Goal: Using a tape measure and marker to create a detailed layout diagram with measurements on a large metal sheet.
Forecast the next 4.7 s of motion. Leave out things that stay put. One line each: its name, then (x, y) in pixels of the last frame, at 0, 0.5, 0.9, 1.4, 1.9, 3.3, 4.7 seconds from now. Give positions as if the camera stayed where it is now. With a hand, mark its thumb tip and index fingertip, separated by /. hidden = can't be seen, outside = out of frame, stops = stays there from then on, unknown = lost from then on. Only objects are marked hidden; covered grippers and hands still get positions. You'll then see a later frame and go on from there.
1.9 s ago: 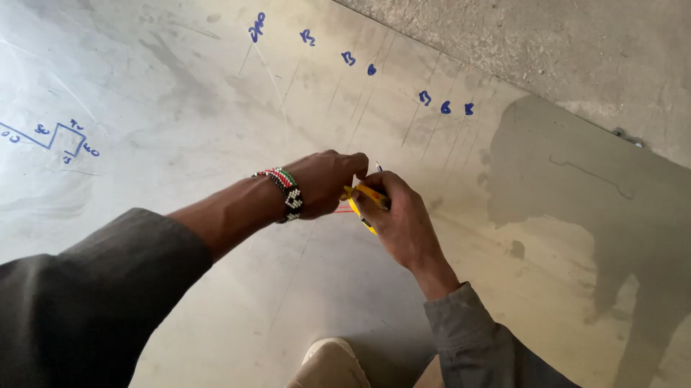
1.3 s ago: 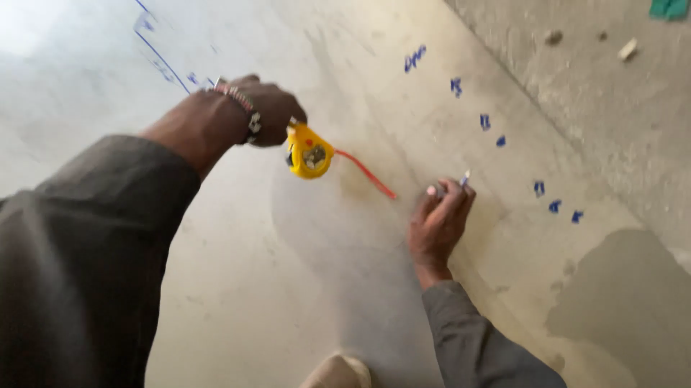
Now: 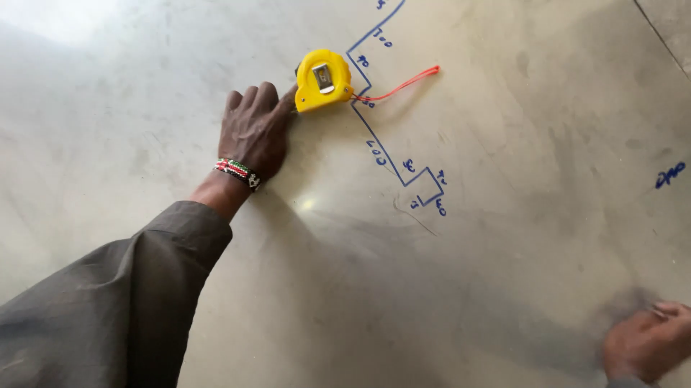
yellow tape measure with red strap: (323, 80) (321, 80) (328, 34) outside outside outside outside
short blue and white pencil: (572, 259) (404, 197) (397, 192) (387, 196) (386, 198) (365, 159) (387, 140)
left hand: (282, 113)/(301, 84) (283, 111)/(297, 87) (277, 51)/(298, 34) (249, 4)/outside (247, 5)/outside outside (259, 7)/outside
right hand: (667, 319)/(661, 312) (388, 213)/(379, 202) (372, 203)/(375, 195) (368, 208)/(369, 202) (369, 211)/(369, 205) (362, 147)/(368, 131) (388, 135)/(385, 125)

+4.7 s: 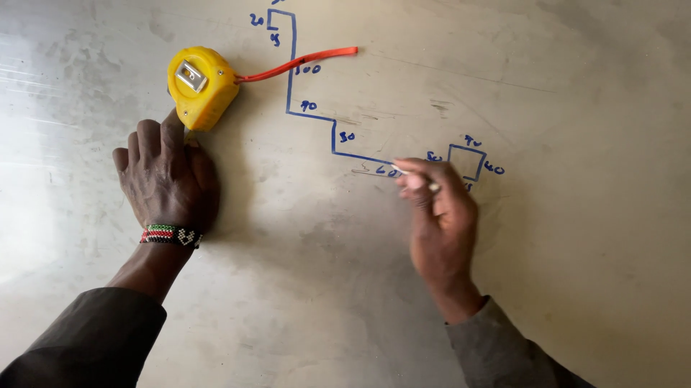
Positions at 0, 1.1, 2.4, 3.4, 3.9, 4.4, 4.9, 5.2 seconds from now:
short blue and white pencil: (417, 178) (539, 125) (546, 124) stops
right hand: (415, 175)/(400, 163) (528, 123)/(524, 121) (537, 119)/(533, 116) (543, 126)/(534, 124) (542, 124)/(536, 124) (541, 125)/(538, 119) (538, 128)/(532, 121) (538, 128)/(532, 121)

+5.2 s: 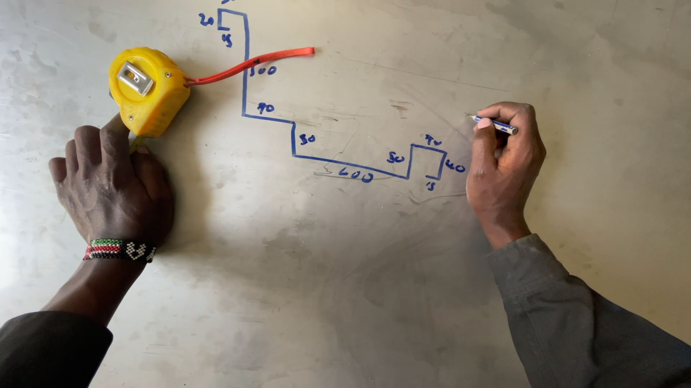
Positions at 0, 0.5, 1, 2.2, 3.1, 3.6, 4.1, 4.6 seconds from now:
short blue and white pencil: (496, 124) (494, 123) (497, 124) (506, 124) (500, 123) (495, 124) (495, 124) (479, 126)
right hand: (489, 125)/(484, 118) (488, 123)/(483, 119) (490, 122)/(486, 119) (512, 118)/(497, 118) (504, 115)/(496, 117) (498, 115)/(489, 118) (498, 117)/(490, 117) (475, 123)/(463, 118)

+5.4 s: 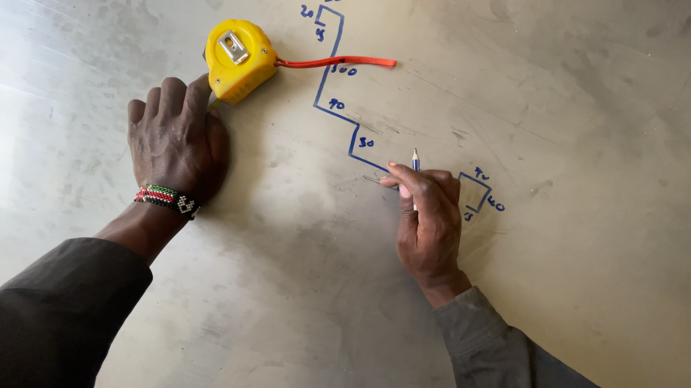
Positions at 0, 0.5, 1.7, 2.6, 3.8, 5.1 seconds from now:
short blue and white pencil: (416, 172) (433, 171) (391, 190) (487, 218) (336, 147) (324, 133)
right hand: (408, 186)/(391, 167) (424, 179)/(416, 154) (376, 201)/(366, 182) (488, 207)/(473, 191) (327, 155)/(321, 126) (317, 157)/(304, 123)

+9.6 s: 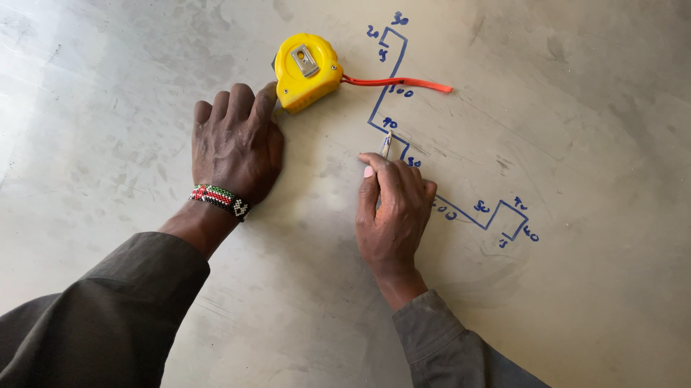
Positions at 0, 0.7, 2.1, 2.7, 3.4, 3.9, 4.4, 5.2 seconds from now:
yellow tape measure with red strap: (308, 71) (308, 71) (307, 70) (301, 74) outside outside outside outside
short blue and white pencil: (385, 149) (386, 151) (472, 160) (688, 303) outside outside outside outside
left hand: (272, 120)/(275, 90) (271, 121)/(274, 91) (266, 129)/(275, 89) (264, 131)/(269, 98) (643, 176)/(671, 154) outside outside outside
right hand: (372, 171)/(359, 153) (369, 172)/(360, 154) (441, 191)/(449, 159) (650, 318)/(662, 298) outside outside outside outside

